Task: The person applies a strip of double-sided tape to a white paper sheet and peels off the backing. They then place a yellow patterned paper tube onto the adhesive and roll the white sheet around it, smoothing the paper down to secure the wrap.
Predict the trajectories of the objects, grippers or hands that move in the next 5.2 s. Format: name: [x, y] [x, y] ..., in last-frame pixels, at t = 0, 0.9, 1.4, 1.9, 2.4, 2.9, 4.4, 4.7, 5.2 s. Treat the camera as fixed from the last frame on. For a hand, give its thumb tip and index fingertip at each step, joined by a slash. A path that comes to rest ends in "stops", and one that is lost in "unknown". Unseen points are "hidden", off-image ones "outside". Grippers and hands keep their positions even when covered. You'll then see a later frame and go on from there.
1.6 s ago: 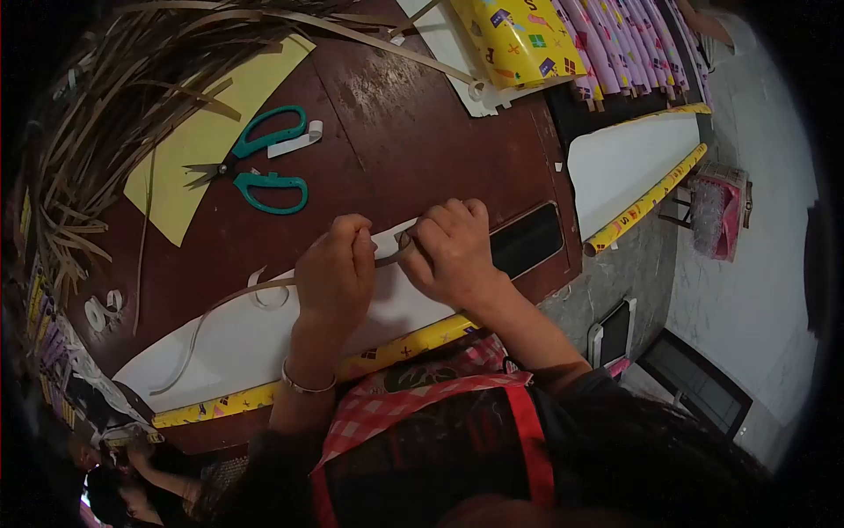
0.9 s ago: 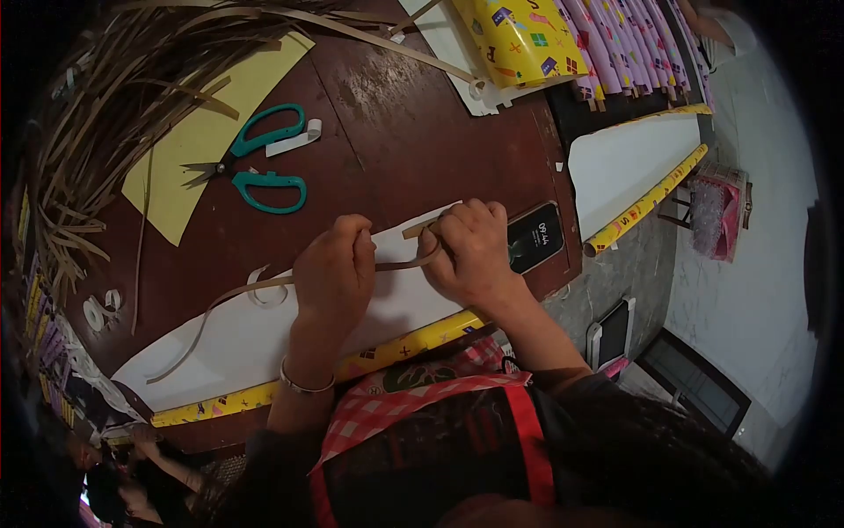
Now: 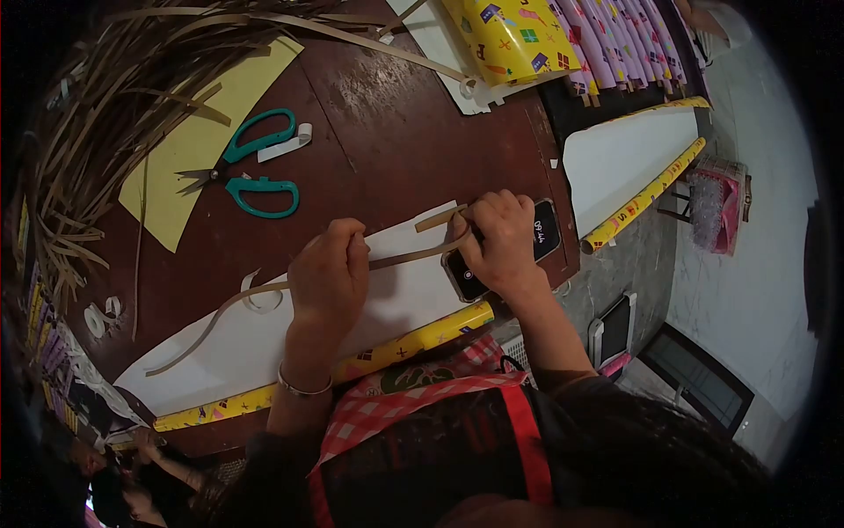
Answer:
long brown paper strip: [376, 264] [379, 258] [386, 257] [389, 265] [372, 277] [366, 273] [353, 283] [357, 305] [354, 310]
left hand: [359, 237]/[358, 232] [358, 236]/[358, 233] [355, 235]/[355, 228] [358, 237]/[359, 230] [371, 246]/[366, 243] [348, 242]/[355, 247] [352, 264]/[373, 253] [365, 272]/[380, 266] [369, 283]/[385, 277]
right hand: [459, 222]/[471, 226] [500, 204]/[511, 212] [530, 201]/[537, 207] [510, 250]/[529, 251] [390, 288]/[388, 280] [399, 263]/[390, 251] [400, 278]/[397, 265] [382, 287]/[353, 270] [383, 303]/[358, 285]

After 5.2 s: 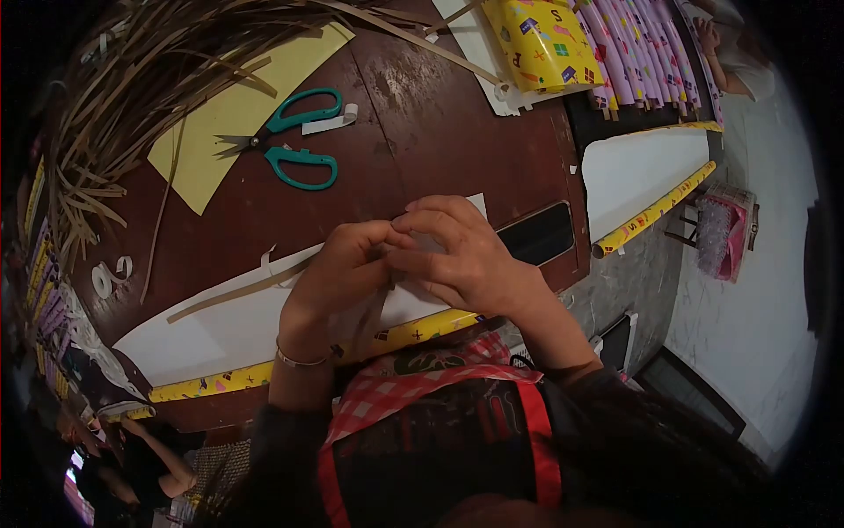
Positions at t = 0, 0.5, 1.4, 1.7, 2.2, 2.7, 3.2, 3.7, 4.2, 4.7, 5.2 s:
long brown paper strip: [382, 284] [382, 284] [396, 281] [396, 268] [398, 266] [398, 261] [402, 255] [403, 271] [394, 243] [390, 240] [387, 238]
left hand: [398, 260]/[414, 255] [402, 262]/[410, 255] [412, 249]/[413, 255] [399, 237]/[398, 248] [410, 251]/[411, 257] [412, 253]/[411, 257] [412, 256]/[412, 255] [387, 288]/[394, 281] [386, 248]/[382, 245] [379, 248]/[377, 245] [380, 246]/[375, 247]
right hand: [411, 279]/[392, 256] [405, 268]/[395, 258] [436, 239]/[434, 229] [461, 225]/[458, 213] [436, 257]/[426, 232] [429, 256]/[431, 243] [447, 247]/[444, 238] [510, 229]/[513, 226] [495, 210]/[501, 209] stops

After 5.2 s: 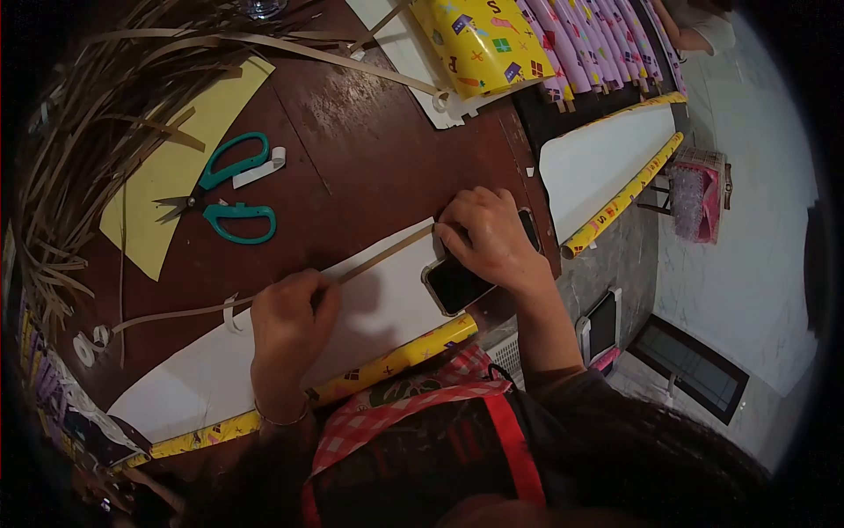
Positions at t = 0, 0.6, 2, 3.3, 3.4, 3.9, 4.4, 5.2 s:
long brown paper strip: [338, 281] [339, 278] [300, 286] [266, 290] [260, 294] [249, 301] [255, 344] [247, 337]
left hand: [332, 291]/[327, 293] [332, 287]/[326, 291] [328, 282]/[321, 289] [325, 279]/[317, 281] [325, 286]/[318, 286] [324, 344]/[313, 322] [237, 376]/[219, 357] [155, 397]/[147, 390]
right hand: [444, 230]/[449, 227] [443, 228]/[447, 226] [442, 227]/[447, 224] [380, 316]/[370, 278] stops

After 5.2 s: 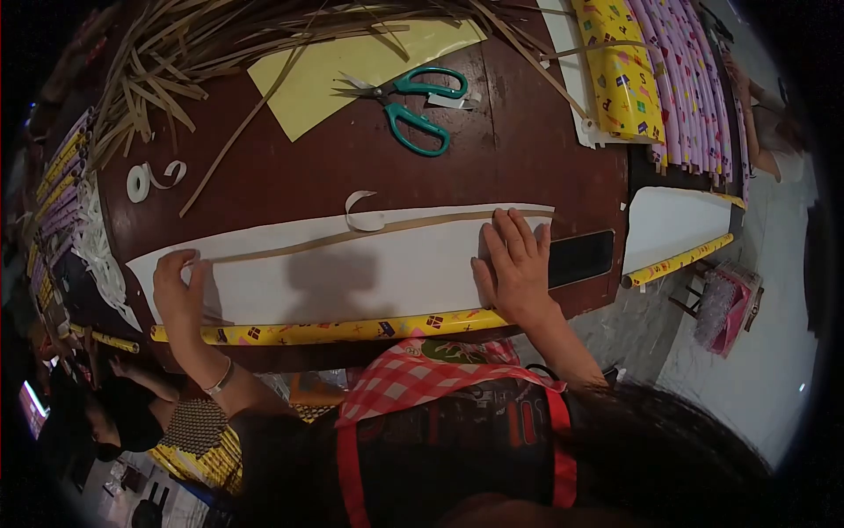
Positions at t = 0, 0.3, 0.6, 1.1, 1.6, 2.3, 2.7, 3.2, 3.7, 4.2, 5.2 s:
long brown paper strip: [353, 235] [349, 232] [350, 230] [346, 228] [348, 227] [345, 228] [344, 227] [339, 226] [337, 225] [334, 226] [282, 233]
white tape backing strip: [352, 216] [360, 209] [311, 209] [194, 227] [207, 219] stops
left hand: [200, 260]/[193, 251] [367, 219]/[361, 199] [310, 210]/[300, 209] [183, 225]/[180, 231] [327, 232]/[317, 216] [302, 244]/[288, 231] [293, 232]/[284, 233] [283, 234]/[274, 235] [280, 233]/[271, 237] [279, 237]/[269, 234] [250, 251]/[243, 247]
right hand: [479, 264]/[487, 230] [481, 263]/[488, 229] [480, 265]/[488, 228] [480, 264]/[487, 227] [481, 264]/[488, 227] [481, 264]/[486, 228] [481, 264]/[487, 228] [478, 264]/[486, 229] [480, 264]/[487, 229] [482, 262]/[484, 233] [304, 277]/[292, 256]

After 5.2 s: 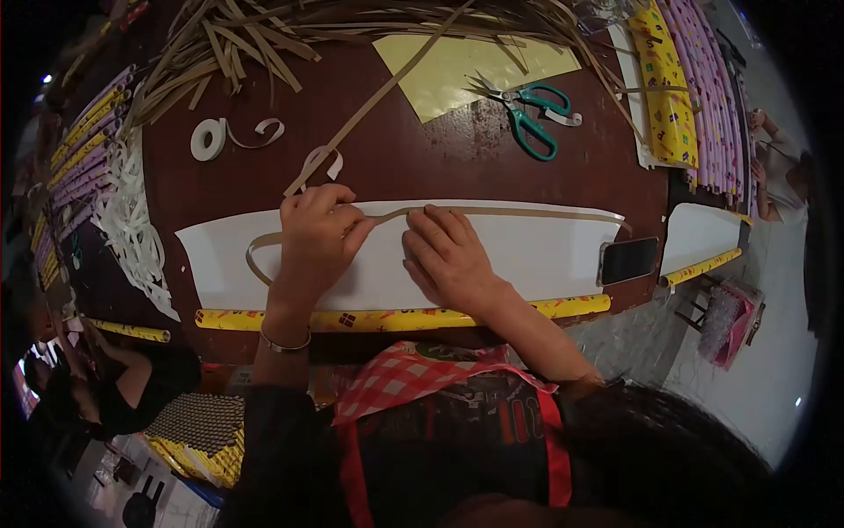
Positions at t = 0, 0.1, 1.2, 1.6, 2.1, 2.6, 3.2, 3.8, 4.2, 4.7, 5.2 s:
long brown paper strip: [402, 211] [400, 210] [390, 214] [383, 212] [380, 211] [374, 213] [371, 213] [370, 213] [363, 214] [363, 214] [351, 214]
white tape backing strip: [310, 178] [310, 178] [289, 194] [258, 188] [182, 229] [174, 253] stops
left hand: [365, 226]/[358, 221] [369, 226]/[357, 224] [331, 217]/[326, 217] [290, 212]/[289, 212] [166, 238]/[167, 238] [138, 233]/[126, 220] [278, 231]/[275, 224] [265, 222]/[262, 217] [268, 225]/[262, 220] [268, 223]/[263, 220] [267, 224]/[254, 222]

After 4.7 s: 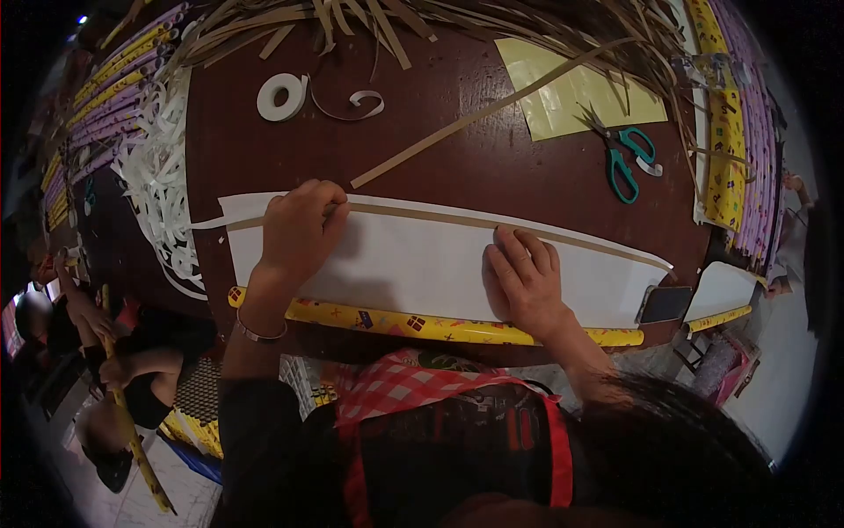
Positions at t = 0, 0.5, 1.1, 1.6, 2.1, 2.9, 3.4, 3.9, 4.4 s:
long brown paper strip: [455, 220] [443, 218] [430, 218] [421, 214] [408, 212] [399, 208] stops
white tape backing strip: [211, 223] [211, 223] [211, 223] [211, 223] [212, 220] [194, 225] [181, 222] stops
left hand: [343, 208]/[338, 203] [341, 208]/[327, 203] [340, 207]/[327, 204] [298, 207]/[293, 200] [311, 210]/[304, 196] [260, 191]/[252, 193] [197, 192]/[194, 199] [191, 191]/[187, 196] [181, 201]/[177, 203]
right hand: [493, 266]/[493, 249] [488, 266]/[485, 249] [398, 260]/[389, 241] stops

